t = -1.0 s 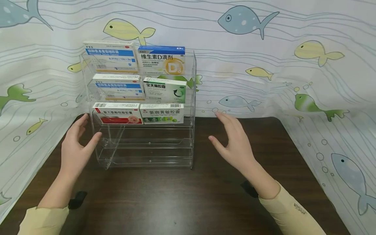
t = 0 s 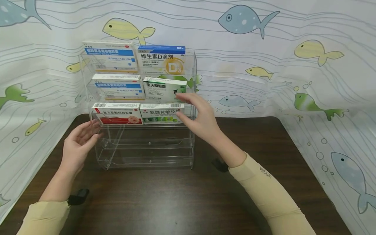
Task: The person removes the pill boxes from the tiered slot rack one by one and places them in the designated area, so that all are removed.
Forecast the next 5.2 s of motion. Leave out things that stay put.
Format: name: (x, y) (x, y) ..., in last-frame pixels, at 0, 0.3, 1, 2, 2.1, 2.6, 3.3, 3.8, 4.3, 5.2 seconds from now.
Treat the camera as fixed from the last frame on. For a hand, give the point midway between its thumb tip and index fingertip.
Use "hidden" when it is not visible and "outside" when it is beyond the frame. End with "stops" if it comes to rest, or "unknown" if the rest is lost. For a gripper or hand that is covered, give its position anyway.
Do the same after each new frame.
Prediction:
white medicine box with green picture strip: (162, 114) (162, 114) (162, 114) (161, 114) (161, 114) (162, 101) (193, 87) (220, 93) (228, 112) (217, 129)
left hand: (92, 128) (92, 128) (93, 129) (93, 128) (93, 129) (93, 128) (93, 129) (93, 129) (93, 128) (95, 136)
right hand: (173, 104) (165, 102) (155, 106) (156, 109) (156, 108) (158, 93) (194, 77) (226, 83) (229, 102) (216, 121)

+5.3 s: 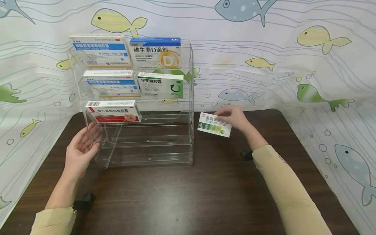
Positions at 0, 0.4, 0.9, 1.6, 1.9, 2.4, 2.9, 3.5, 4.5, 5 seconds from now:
left hand: (91, 135) (91, 135) (92, 134) (91, 135) (91, 136) (90, 132) (89, 129) stops
right hand: (214, 117) (209, 119) (209, 120) (207, 119) (207, 118) (208, 119) (208, 119) (210, 104) (178, 87) (146, 96)

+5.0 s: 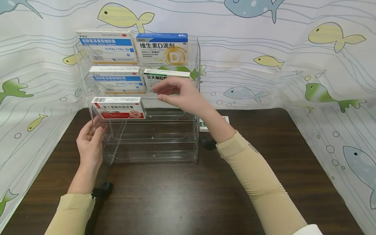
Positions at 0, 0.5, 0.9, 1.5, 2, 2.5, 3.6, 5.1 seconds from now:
red and white medicine box: (119, 108) (119, 108) (118, 108) (117, 109) (118, 108) (117, 102) (169, 87) (245, 115)
right hand: (151, 93) (138, 97) (132, 99) (132, 103) (131, 103) (130, 94) (192, 76) (262, 104)

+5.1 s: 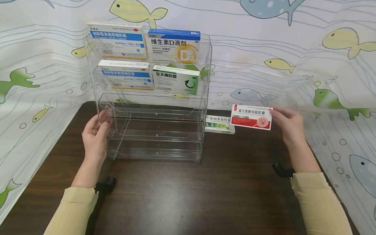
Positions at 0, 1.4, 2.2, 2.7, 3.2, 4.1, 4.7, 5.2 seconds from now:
red and white medicine box: (251, 117) (250, 126) (250, 126) (250, 126) (249, 126) (246, 126) stops
right hand: (270, 107) (263, 120) (260, 122) (259, 121) (260, 121) (255, 100) (230, 85) (203, 73)

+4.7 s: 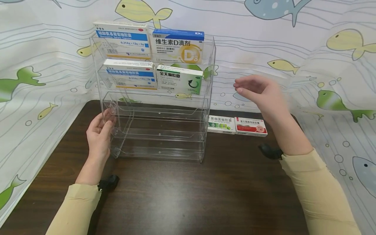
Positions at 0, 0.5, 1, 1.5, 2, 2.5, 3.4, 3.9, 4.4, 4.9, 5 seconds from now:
white and green medicine box with circular arrow: (179, 80) (179, 80) (179, 80) (179, 79) (177, 80) (177, 80) (178, 62) (192, 51) (225, 68) (240, 101) (240, 108)
right hand: (233, 85) (206, 73) (184, 70) (177, 68) (174, 71) (173, 73) (175, 52) (189, 39) (227, 58) (241, 94) (241, 101)

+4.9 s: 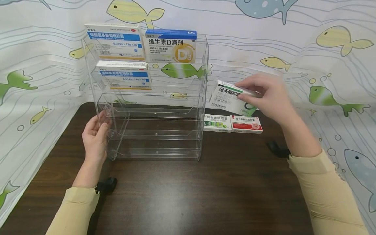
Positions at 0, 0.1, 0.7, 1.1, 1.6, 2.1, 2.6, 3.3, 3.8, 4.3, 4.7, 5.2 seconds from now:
white and green medicine box with circular arrow: (234, 99) (235, 106) (228, 135) (224, 141) (220, 142) (219, 145) (219, 145) (219, 144) (218, 141) (218, 139) stops
right hand: (235, 92) (235, 99) (226, 129) (221, 136) (216, 136) (214, 138) (214, 143) (214, 150) (213, 147) (212, 145) stops

